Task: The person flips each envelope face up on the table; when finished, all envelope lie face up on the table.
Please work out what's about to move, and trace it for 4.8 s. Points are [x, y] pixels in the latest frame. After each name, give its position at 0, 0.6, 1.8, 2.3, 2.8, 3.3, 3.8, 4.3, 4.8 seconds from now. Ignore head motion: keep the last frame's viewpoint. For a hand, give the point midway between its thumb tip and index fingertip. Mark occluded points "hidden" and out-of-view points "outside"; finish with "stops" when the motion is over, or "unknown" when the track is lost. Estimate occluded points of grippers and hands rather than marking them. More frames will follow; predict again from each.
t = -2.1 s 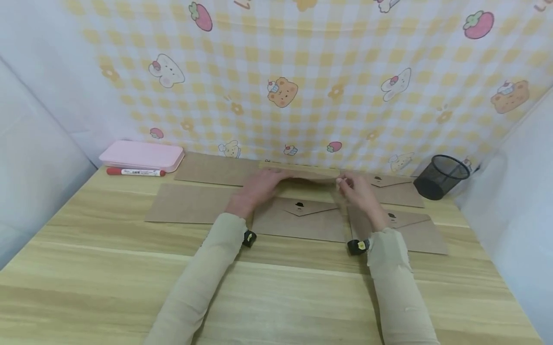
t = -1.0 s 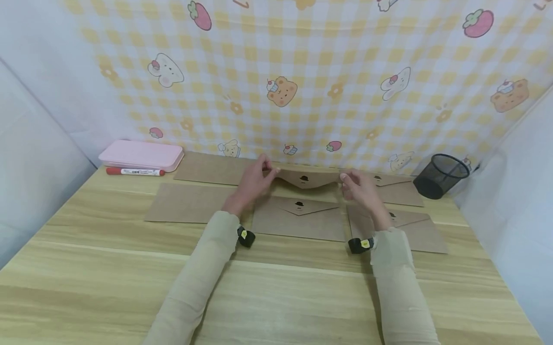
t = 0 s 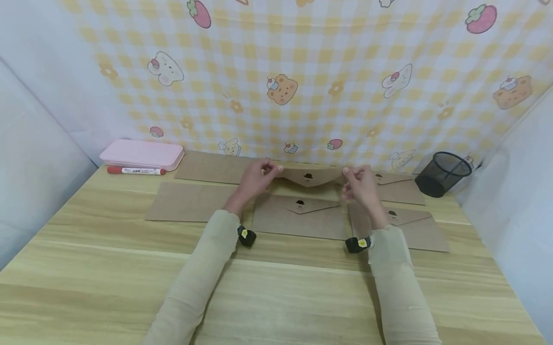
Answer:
left hand: [277, 171] [280, 170] [275, 174] [279, 168] [266, 155] [268, 155] [276, 162] [278, 164] [277, 170]

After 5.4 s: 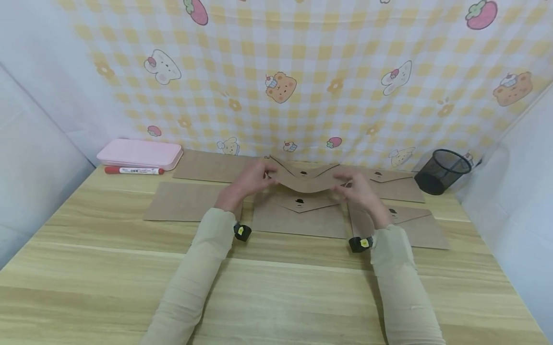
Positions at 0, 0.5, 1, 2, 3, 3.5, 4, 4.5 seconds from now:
left hand: [275, 176] [272, 182] [266, 175] [266, 178] [269, 176] [269, 174] [268, 170] [177, 199]
right hand: [331, 182] [332, 183] [334, 183] [334, 183] [335, 184] [335, 188] [332, 189] [311, 183]

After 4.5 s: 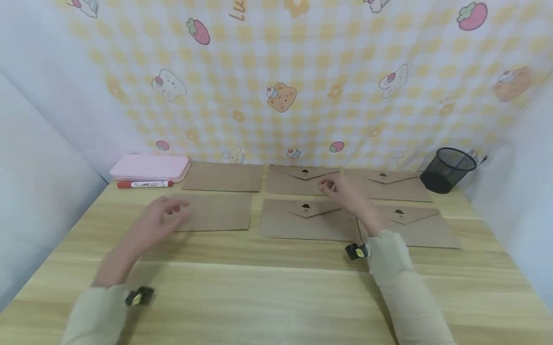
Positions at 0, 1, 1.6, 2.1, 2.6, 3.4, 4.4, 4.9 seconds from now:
brown paper envelope: [206, 212] [206, 213] [205, 211] [200, 213] [199, 211] [192, 208] stops
left hand: [187, 208] [168, 223] [165, 219] [161, 214] [155, 211] [148, 206] [146, 212] [145, 205]
right hand: [315, 187] [231, 226] [227, 223] [233, 216] [234, 199] [226, 201] stops

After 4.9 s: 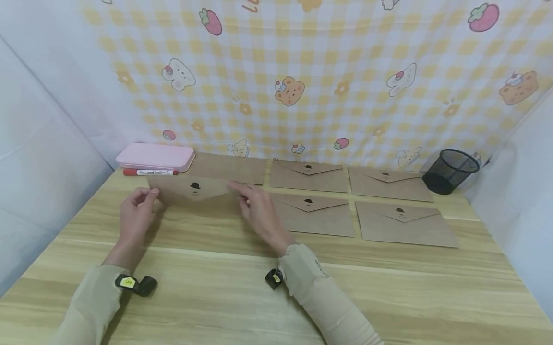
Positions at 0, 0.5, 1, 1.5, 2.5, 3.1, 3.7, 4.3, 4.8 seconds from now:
brown paper envelope: [195, 196] [205, 201] [209, 205] stops
left hand: [151, 193] [162, 200] [166, 204] [165, 205] [164, 210] [161, 206] [158, 198] [194, 173] [205, 175]
right hand: [229, 192] [233, 197] [237, 207] [232, 223] [231, 220] [235, 223] [239, 202] [246, 173] [248, 181]

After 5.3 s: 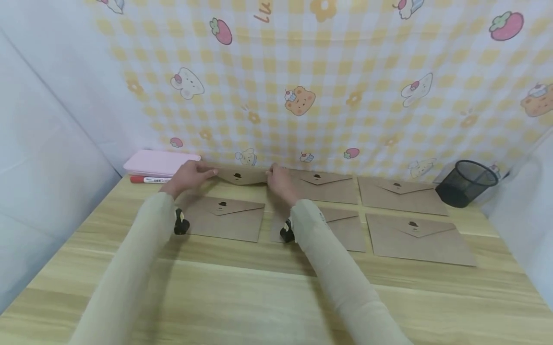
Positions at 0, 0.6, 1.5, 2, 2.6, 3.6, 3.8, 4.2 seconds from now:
brown paper envelope: [239, 176] [242, 173] [241, 164] [238, 161] [236, 169] [242, 174] [241, 178] [239, 183]
left hand: [212, 173] [206, 169] [203, 152] [194, 152] [189, 162] [198, 178] [195, 181] [194, 185]
right hand: [263, 172] [270, 168] [270, 156] [275, 157] [269, 164] [268, 180] [266, 187] [265, 191]

